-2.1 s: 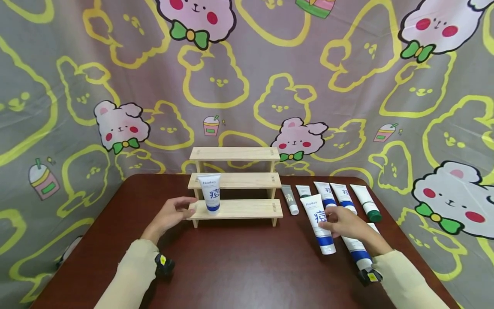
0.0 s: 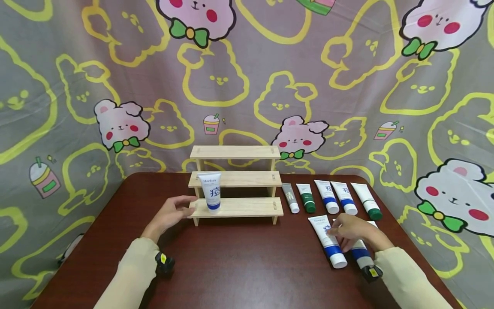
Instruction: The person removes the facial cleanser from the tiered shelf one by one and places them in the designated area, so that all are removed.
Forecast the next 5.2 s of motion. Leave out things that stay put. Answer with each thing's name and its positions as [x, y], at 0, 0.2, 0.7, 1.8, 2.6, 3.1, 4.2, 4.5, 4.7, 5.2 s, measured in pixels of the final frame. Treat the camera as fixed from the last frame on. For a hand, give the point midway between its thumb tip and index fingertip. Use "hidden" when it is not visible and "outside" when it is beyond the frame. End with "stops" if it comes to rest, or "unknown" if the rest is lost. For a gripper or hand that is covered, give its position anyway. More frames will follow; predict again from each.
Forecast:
large white facial cleanser tube with blue band: [211, 191] [211, 191] [211, 191] [211, 191] [211, 191] [211, 191] [213, 191] [215, 192] [217, 194] [227, 196]
right hand: [330, 235] [330, 227] [308, 205] [264, 189] [234, 191] [219, 190] [213, 191] [215, 192] [217, 193] [226, 194]

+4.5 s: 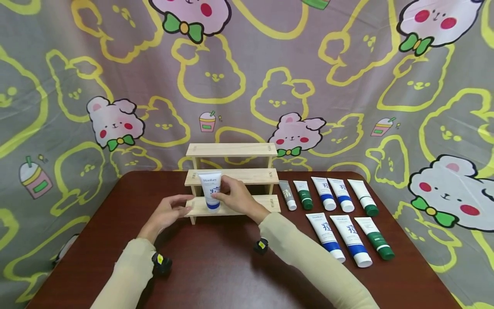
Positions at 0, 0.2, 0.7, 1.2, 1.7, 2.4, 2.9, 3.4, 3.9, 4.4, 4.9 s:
large white facial cleanser tube with blue band: [211, 191] [214, 192] [223, 194] [234, 196] [245, 196] [259, 197] [270, 197] [286, 204] [296, 218] [299, 229] [298, 238]
right hand: [212, 190] [214, 191] [223, 193] [233, 193] [244, 194] [258, 194] [270, 195] [287, 198] [298, 207] [300, 219] [299, 227]

